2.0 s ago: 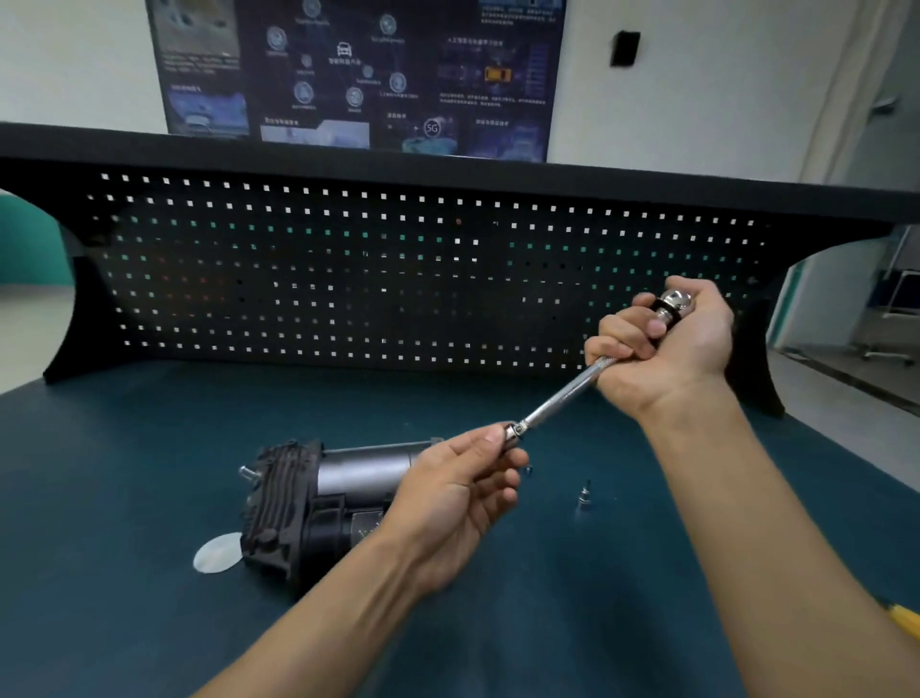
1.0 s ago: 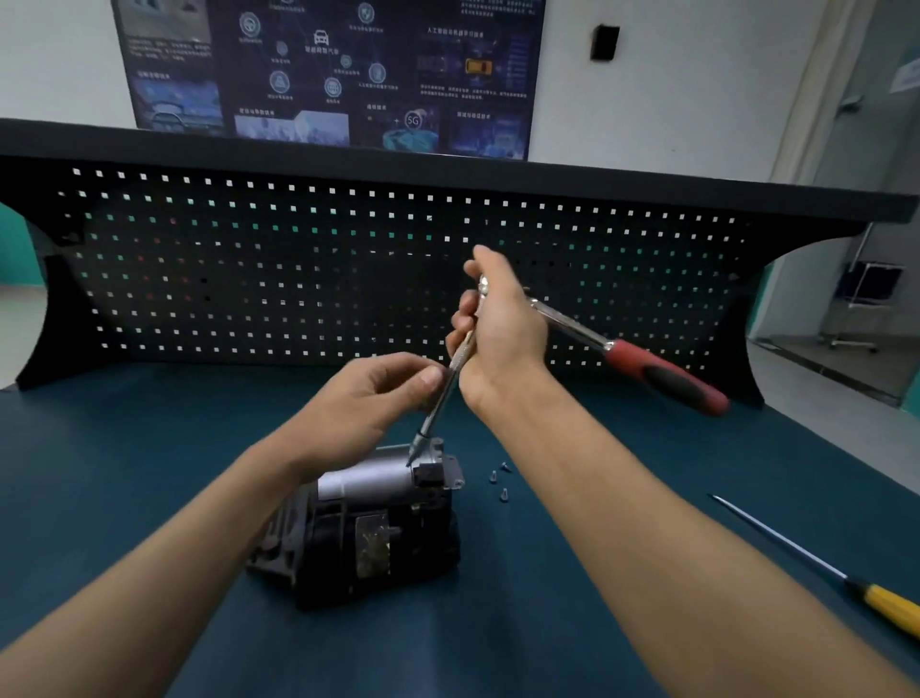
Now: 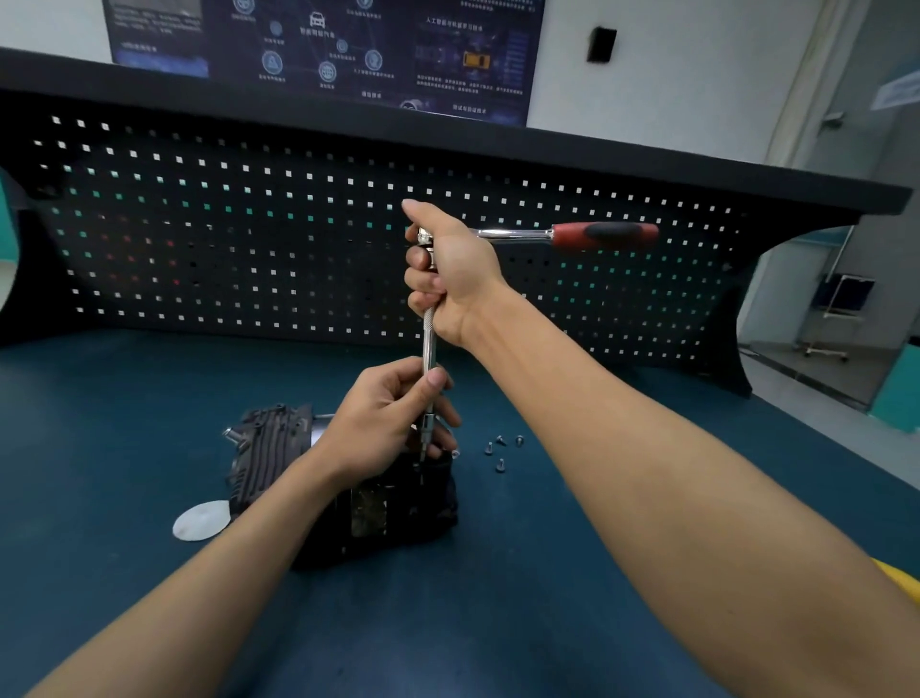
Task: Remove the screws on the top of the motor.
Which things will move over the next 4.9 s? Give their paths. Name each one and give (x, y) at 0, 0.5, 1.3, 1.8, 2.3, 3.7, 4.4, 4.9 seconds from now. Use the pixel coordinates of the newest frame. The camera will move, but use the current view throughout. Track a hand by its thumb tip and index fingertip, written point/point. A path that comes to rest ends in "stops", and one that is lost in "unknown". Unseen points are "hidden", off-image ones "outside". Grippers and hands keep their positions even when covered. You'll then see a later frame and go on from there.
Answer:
red-handled ratchet wrench with extension bar: (427, 240) (415, 241) (401, 245) (379, 240) (384, 241) (399, 242) (423, 243) (424, 243)
left hand: (443, 370)/(448, 390) (436, 371)/(442, 392) (421, 366)/(423, 390) (418, 362)/(427, 385) (417, 365)/(426, 390) (422, 371)/(424, 396) (425, 371)/(436, 410) (432, 374)/(433, 412)
right hand: (403, 209)/(413, 239) (392, 212)/(400, 243) (382, 207)/(388, 246) (352, 208)/(366, 244) (355, 207)/(370, 245) (406, 206)/(379, 243) (405, 210)/(389, 231) (445, 205)/(406, 242)

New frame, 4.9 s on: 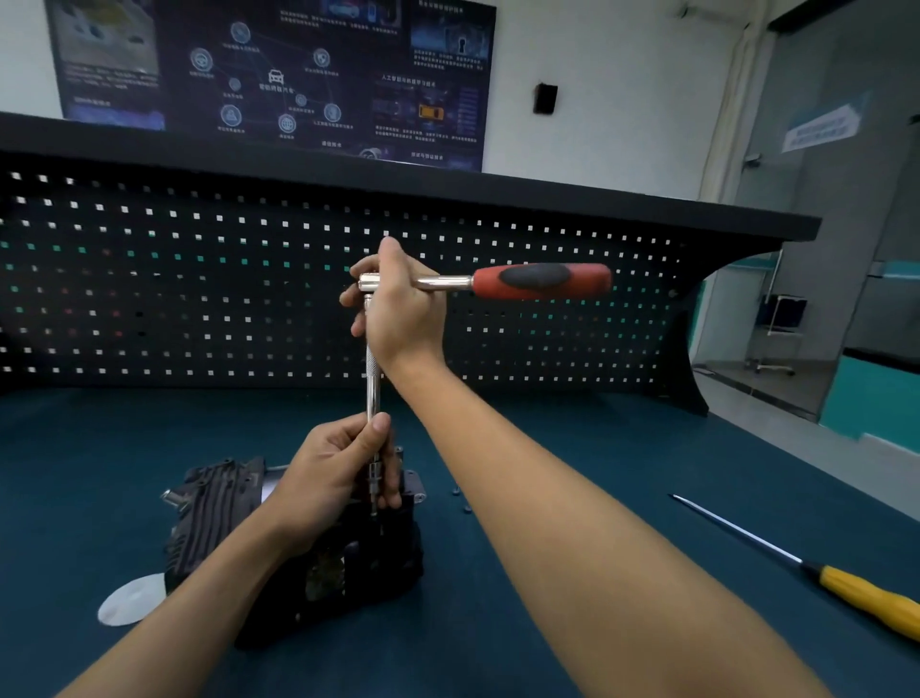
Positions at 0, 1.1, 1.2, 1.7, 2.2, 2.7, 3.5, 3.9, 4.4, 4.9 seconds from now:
red-handled ratchet wrench with extension bar: (372, 284) (385, 285) (395, 286) (415, 288) (392, 280) (379, 281) (414, 288) (343, 281) (346, 282) (350, 282)
left hand: (387, 415)/(390, 454) (379, 421)/(402, 446) (382, 423)/(405, 447) (390, 429)/(407, 459) (383, 429)/(400, 452) (377, 421)/(402, 451) (387, 438)/(399, 466) (387, 431)/(397, 460) (379, 422)/(409, 469) (359, 403)/(398, 479)
right hand: (392, 245)/(354, 283) (405, 239)/(350, 258) (411, 245)/(365, 257) (441, 252)/(391, 272) (379, 224)/(344, 280) (403, 238)/(343, 260) (417, 231)/(371, 278) (369, 223)/(321, 277) (368, 228)/(310, 276) (364, 238)/(316, 268)

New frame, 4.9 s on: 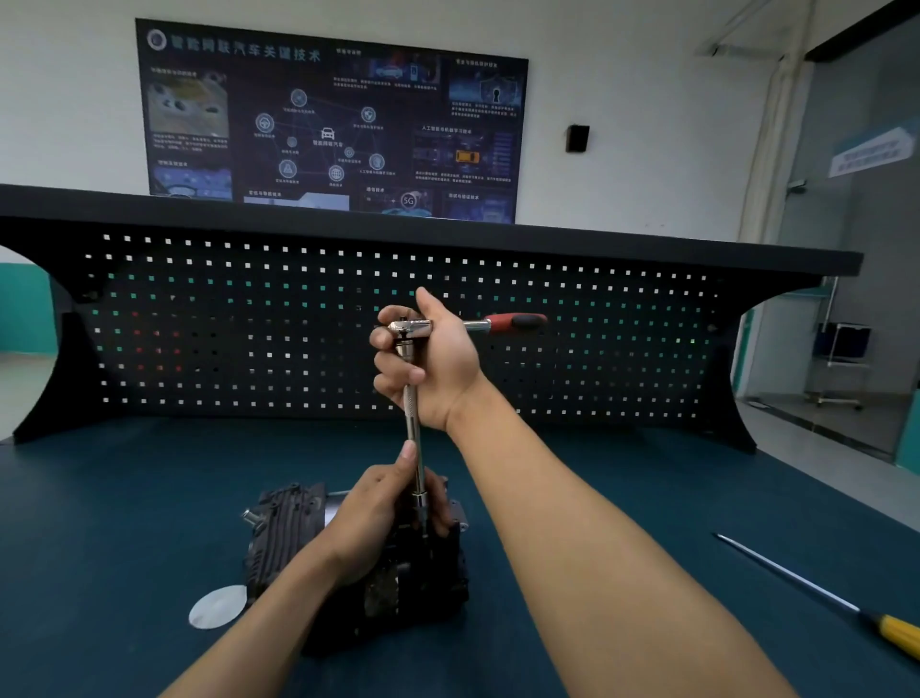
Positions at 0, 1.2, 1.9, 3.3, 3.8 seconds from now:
red-handled ratchet wrench with extension bar: (408, 331) (409, 330) (417, 329) (438, 327) (434, 327)
left hand: (415, 436)/(447, 506) (423, 447)/(438, 511) (419, 458)/(443, 477) (428, 463)/(447, 468) (429, 472)/(450, 483)
right hand: (419, 293)/(382, 321) (433, 283)/(383, 318) (444, 289)/(395, 321) (448, 305)/(415, 303) (431, 311)/(416, 316)

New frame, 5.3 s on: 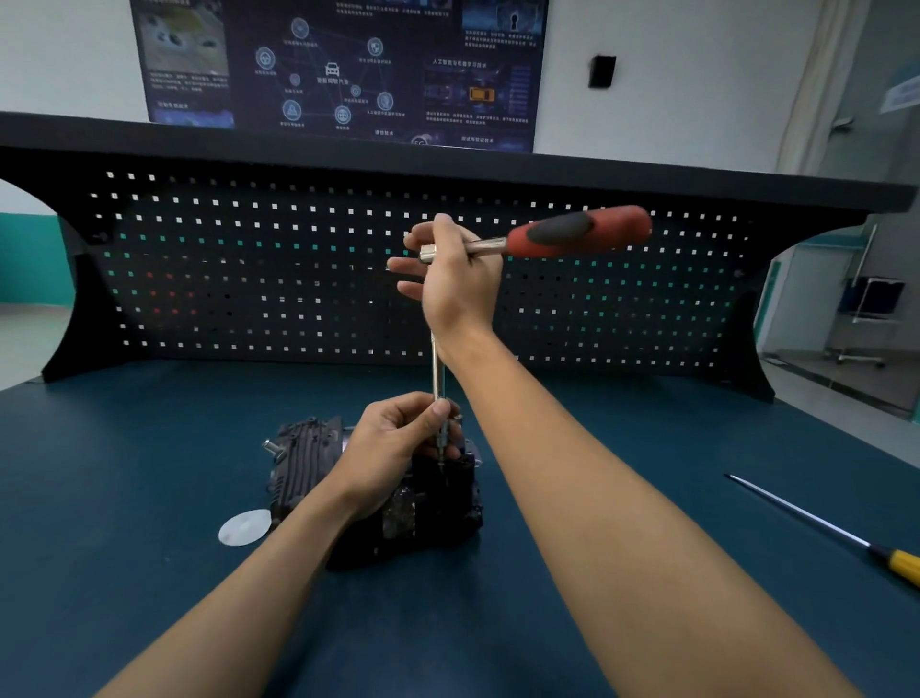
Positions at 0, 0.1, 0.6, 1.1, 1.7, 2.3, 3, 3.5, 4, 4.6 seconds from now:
red-handled ratchet wrench with extension bar: (431, 253) (435, 254) (455, 256) (454, 257) (411, 259) (392, 254) (437, 254) (436, 257) (439, 251) (394, 261)
left hand: (446, 401)/(460, 415) (443, 400)/(461, 418) (439, 393)/(468, 405) (446, 402)/(462, 408) (441, 411)/(457, 431) (436, 417)/(429, 448) (431, 380)/(459, 424) (441, 391)/(458, 424) (446, 393)/(457, 422) (439, 406)/(421, 446)
right hand: (439, 224)/(410, 241) (446, 224)/(416, 239) (473, 228)/(424, 234) (488, 233)/(435, 260) (382, 217)/(380, 229) (372, 227)/(357, 262) (465, 212)/(399, 219) (453, 229)/(410, 230) (430, 213)/(405, 259) (368, 228)/(358, 229)

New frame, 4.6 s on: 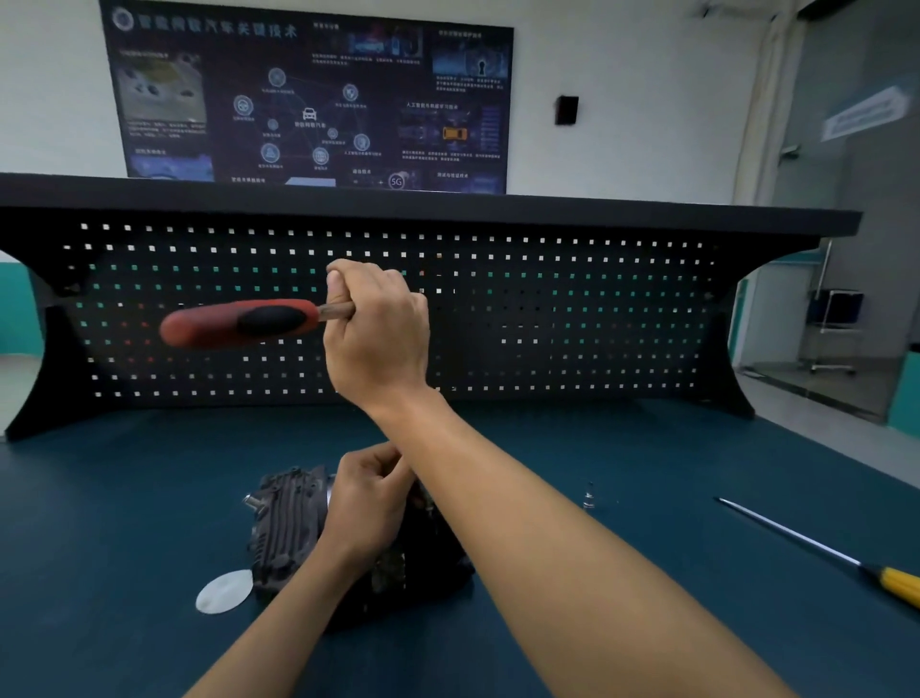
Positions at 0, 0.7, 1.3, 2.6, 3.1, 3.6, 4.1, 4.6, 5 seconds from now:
red-handled ratchet wrench with extension bar: (374, 308) (412, 300) (435, 301) (400, 302) (447, 306) (421, 300) (402, 298) (434, 299) (465, 303)
left hand: (424, 450)/(408, 493) (417, 438)/(449, 455) (428, 443)/(448, 466) (422, 441)/(444, 464) (429, 444)/(454, 452) (433, 452)/(449, 459) (438, 458)/(445, 454) (426, 449)/(453, 453) (439, 452)/(454, 459)
right hand: (346, 278)/(337, 279) (428, 259)/(385, 267) (451, 283)/(412, 293) (400, 270)/(378, 257) (461, 284)/(424, 276) (437, 265)/(409, 285) (394, 283)/(374, 257) (446, 272)/(418, 257) (481, 282)/(441, 284)

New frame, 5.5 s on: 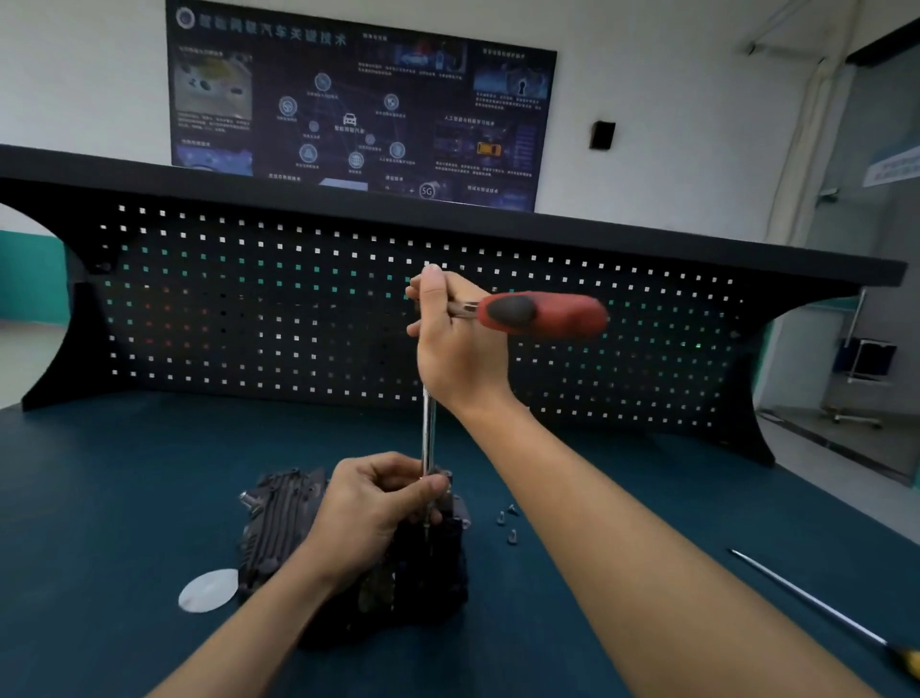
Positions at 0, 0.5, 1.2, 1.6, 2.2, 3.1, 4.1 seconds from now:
red-handled ratchet wrench with extension bar: (443, 308) (406, 310) (434, 307) (399, 306) (395, 308) (435, 300) (447, 306)
left hand: (446, 483)/(441, 481) (430, 463)/(449, 478) (437, 469)/(446, 488) (438, 467)/(446, 494) (428, 462)/(448, 480) (437, 468)/(448, 490) (428, 463)/(452, 479)
right hand: (435, 267)/(414, 308) (426, 269)/(376, 278) (455, 274)/(420, 293) (387, 286)/(372, 279) (397, 276)/(370, 268) (420, 277)/(406, 291) (479, 278)/(430, 277)

